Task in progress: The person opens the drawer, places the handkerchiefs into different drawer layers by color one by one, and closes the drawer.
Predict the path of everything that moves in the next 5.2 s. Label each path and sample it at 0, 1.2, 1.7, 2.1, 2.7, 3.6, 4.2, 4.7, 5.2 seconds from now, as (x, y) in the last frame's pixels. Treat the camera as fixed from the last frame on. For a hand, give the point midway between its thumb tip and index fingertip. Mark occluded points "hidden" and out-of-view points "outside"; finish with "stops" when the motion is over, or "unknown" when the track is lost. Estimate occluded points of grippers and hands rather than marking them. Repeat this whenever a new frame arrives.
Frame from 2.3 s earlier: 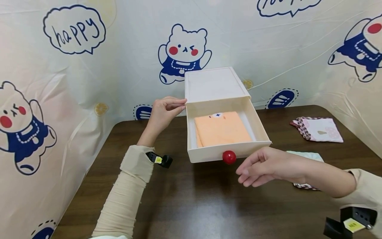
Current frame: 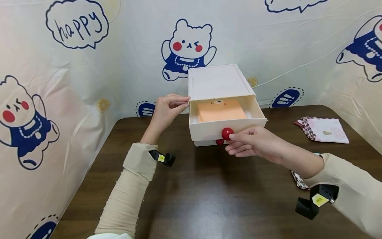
white drawer with red knob: (227, 129) (224, 112) (223, 109) stops
right hand: (223, 141) (220, 122) (219, 116) (218, 114) (217, 114) (223, 118) (226, 126) (223, 131) (219, 132)

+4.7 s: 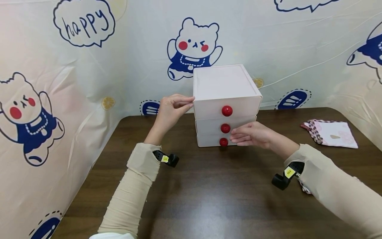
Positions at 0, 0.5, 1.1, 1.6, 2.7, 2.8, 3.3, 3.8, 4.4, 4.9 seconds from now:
white drawer with red knob: (226, 127) (226, 127) (224, 126) (224, 126) (226, 132) (226, 132) (229, 136) (229, 139) (230, 143) (231, 146)
right hand: (227, 133) (224, 133) (220, 130) (220, 131) (223, 139) (223, 140) (225, 145) (226, 150) (228, 158) (229, 163)

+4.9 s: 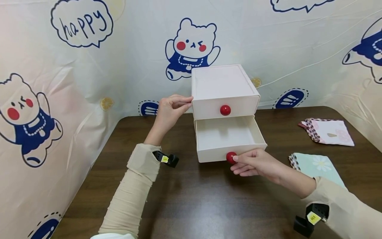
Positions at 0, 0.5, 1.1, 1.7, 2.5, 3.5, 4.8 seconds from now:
white drawer with red knob: (230, 145) (230, 148) (231, 152) stops
right hand: (227, 162) (228, 166) (230, 173) (229, 176) (235, 177) (260, 174) (294, 150)

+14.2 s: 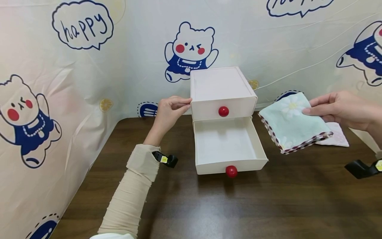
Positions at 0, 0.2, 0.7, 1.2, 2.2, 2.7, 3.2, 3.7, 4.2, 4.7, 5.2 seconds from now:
mint green daisy handkerchief: (294, 123) (291, 123) (281, 121) (265, 122) (239, 126) (225, 128) (215, 131) (216, 136) (219, 139) (221, 141) (223, 144)
right hand: (300, 113) (297, 112) (287, 108) (269, 111) (241, 115) (226, 116) (216, 119) (218, 125) (221, 131) (223, 135) (229, 135)

